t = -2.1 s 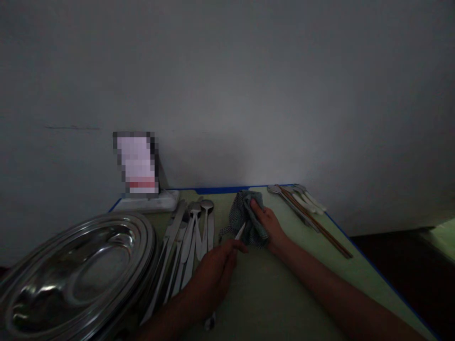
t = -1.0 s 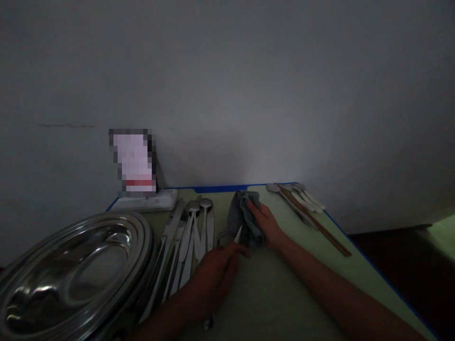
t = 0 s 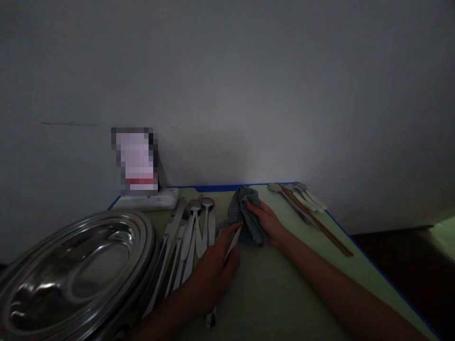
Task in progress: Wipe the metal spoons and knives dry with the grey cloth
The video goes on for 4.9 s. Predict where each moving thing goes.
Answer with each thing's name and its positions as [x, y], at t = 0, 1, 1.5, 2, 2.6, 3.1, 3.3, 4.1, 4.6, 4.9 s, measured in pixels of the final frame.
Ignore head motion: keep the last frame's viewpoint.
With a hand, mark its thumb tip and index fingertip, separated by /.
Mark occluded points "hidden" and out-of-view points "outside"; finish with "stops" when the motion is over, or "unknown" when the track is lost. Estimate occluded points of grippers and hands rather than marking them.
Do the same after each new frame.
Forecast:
left hand: [238, 249]/[242, 226] [222, 232]/[217, 206] [179, 180]/[174, 174] [199, 203]/[192, 185] [233, 255]/[240, 232] [235, 253]/[244, 254] [236, 252]/[245, 251] [233, 250]/[244, 249] [232, 248]/[243, 245] [231, 246]/[240, 249]
right hand: [246, 203]/[243, 201] [251, 200]/[250, 196] [249, 203]/[248, 201] [252, 201]/[250, 197] [245, 207]/[244, 201] [255, 193]/[245, 197] [258, 195]/[248, 196] [250, 199]/[245, 200] [245, 207]/[245, 200] [249, 198]/[245, 203]

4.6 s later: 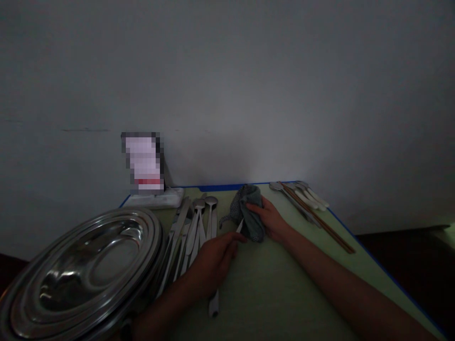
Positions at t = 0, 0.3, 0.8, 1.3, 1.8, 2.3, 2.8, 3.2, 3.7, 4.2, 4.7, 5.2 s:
grey cloth: [247, 210] [247, 211] [249, 211] [254, 204] [252, 207] [248, 209] [252, 206] [249, 210] [249, 211] [248, 212] [255, 203] [254, 207]
round metal spoon: [241, 224] [238, 226] [247, 234] [249, 229] [246, 223] [242, 220] [245, 226] [242, 220] [242, 221] [241, 222] [246, 225] [247, 223]
left hand: [235, 243]/[245, 241] [233, 241]/[242, 244] [248, 259]/[260, 260] [245, 254]/[257, 250] [238, 239]/[239, 251] [236, 238]/[233, 252] [236, 248]/[232, 260] [237, 239]/[234, 252] [239, 240]/[234, 254] [240, 240]/[235, 254] [240, 243]/[236, 257] [239, 250]/[232, 263]
right hand: [247, 204]/[247, 198] [251, 196]/[247, 200] [253, 196]/[249, 202] [259, 192]/[257, 192] [255, 194]/[249, 197] [253, 195]/[248, 197] [257, 192]/[254, 194] [251, 196]/[249, 198] [249, 198]/[249, 199] [250, 198]/[248, 199] [264, 191]/[256, 191] [254, 200]/[255, 193]

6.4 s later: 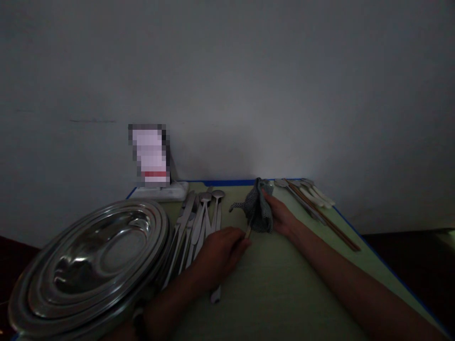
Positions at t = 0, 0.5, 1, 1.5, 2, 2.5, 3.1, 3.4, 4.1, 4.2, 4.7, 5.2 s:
grey cloth: [259, 206] [265, 211] [268, 240] [311, 229] [283, 246] [261, 243] [250, 201] [255, 196] [257, 206] [260, 205] [255, 205] [264, 199]
round metal spoon: [251, 223] [260, 200] [258, 231] [261, 219] [256, 227] [211, 207] [226, 209] [237, 211] [248, 222] [250, 221] [245, 217] [251, 217]
left hand: [247, 242]/[241, 252] [233, 219]/[234, 238] [234, 220]/[238, 221] [229, 216]/[231, 213] [226, 215]/[228, 214] [230, 214]/[234, 217] [230, 217]/[236, 219] [237, 224]/[242, 227] [244, 233]/[248, 244] [245, 235]/[249, 245] [242, 227]/[246, 236] [247, 233]/[248, 246]
right hand: [259, 191]/[256, 192] [258, 194]/[256, 200] [249, 239]/[248, 243] [290, 223]/[292, 228] [262, 236]/[270, 243] [242, 228]/[245, 234] [262, 189]/[251, 189] [271, 187]/[258, 185] [261, 190]/[253, 194] [264, 188]/[256, 193] [255, 195]/[252, 198] [262, 190]/[261, 191]

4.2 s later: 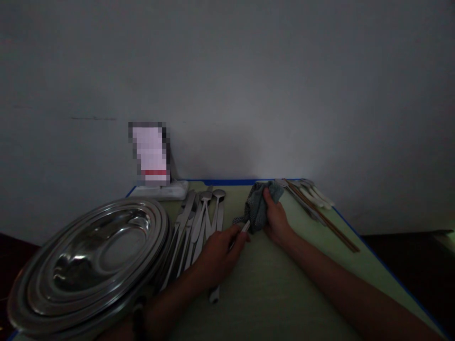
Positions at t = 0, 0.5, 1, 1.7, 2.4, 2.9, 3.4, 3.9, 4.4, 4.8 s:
grey cloth: [259, 205] [255, 204] [264, 199] [264, 200] [260, 201] [259, 203] [259, 204] [258, 203] [252, 200] [250, 203]
left hand: [245, 234]/[248, 244] [241, 226]/[245, 236] [247, 233]/[247, 245] [250, 246]/[247, 257] [248, 240]/[243, 256] [247, 250]/[239, 260] [250, 255]/[240, 266] [250, 256]/[240, 266] [244, 238]/[242, 251] [247, 243]/[242, 252]
right hand: [264, 188]/[256, 193] [255, 195]/[252, 198] [262, 190]/[260, 191] [262, 188]/[260, 190] [262, 188]/[258, 190] [255, 195]/[257, 194] [254, 195]/[255, 195] [253, 194]/[253, 195] [258, 186]/[251, 199] [255, 190]/[247, 196]

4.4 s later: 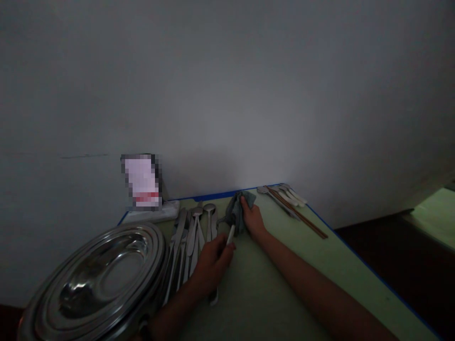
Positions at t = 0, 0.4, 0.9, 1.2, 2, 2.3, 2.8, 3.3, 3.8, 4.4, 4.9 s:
round metal spoon: [233, 225] [234, 230] [238, 229] [238, 229] [234, 223] [238, 232] [240, 234] [240, 234] [240, 234] [241, 234] [235, 227]
left hand: [232, 244]/[232, 255] [236, 247]/[233, 257] [237, 252]/[233, 264] [237, 248]/[234, 261] [228, 239]/[234, 246] [241, 254]/[238, 264] [243, 260]/[237, 268] [242, 260]/[236, 268] [243, 260]/[237, 268] [243, 259]/[237, 268] [234, 243]/[236, 253]
right hand: [241, 198]/[238, 209] [239, 201]/[233, 207] [242, 197]/[240, 198] [240, 198]/[238, 201] [242, 198]/[239, 200] [238, 200]/[236, 202] [237, 202]/[234, 203] [237, 202]/[233, 202] [237, 201]/[234, 202] [237, 201]/[234, 202] [246, 196]/[238, 199]

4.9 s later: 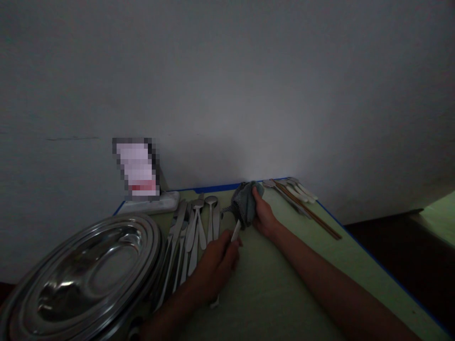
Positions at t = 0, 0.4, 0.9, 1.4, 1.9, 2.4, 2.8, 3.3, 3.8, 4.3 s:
round metal spoon: [239, 222] [237, 216] [238, 217] [239, 219] [238, 221] [242, 227] [242, 232] [244, 229] [242, 226] [239, 224]
left hand: [238, 241]/[240, 251] [227, 232]/[232, 244] [230, 235]/[236, 245] [233, 237]/[237, 246] [234, 238]/[237, 247] [241, 250]/[237, 262] [243, 249]/[243, 263] [243, 258]/[240, 266] [243, 250]/[240, 263] [237, 243]/[243, 244]
right hand: [252, 189]/[243, 191] [261, 187]/[249, 189] [259, 190]/[248, 189] [258, 190]/[249, 189] [250, 194]/[244, 191] [244, 193]/[245, 191] [246, 192]/[241, 199] [247, 190]/[245, 192] [247, 190]/[245, 193] [246, 193]/[248, 191]

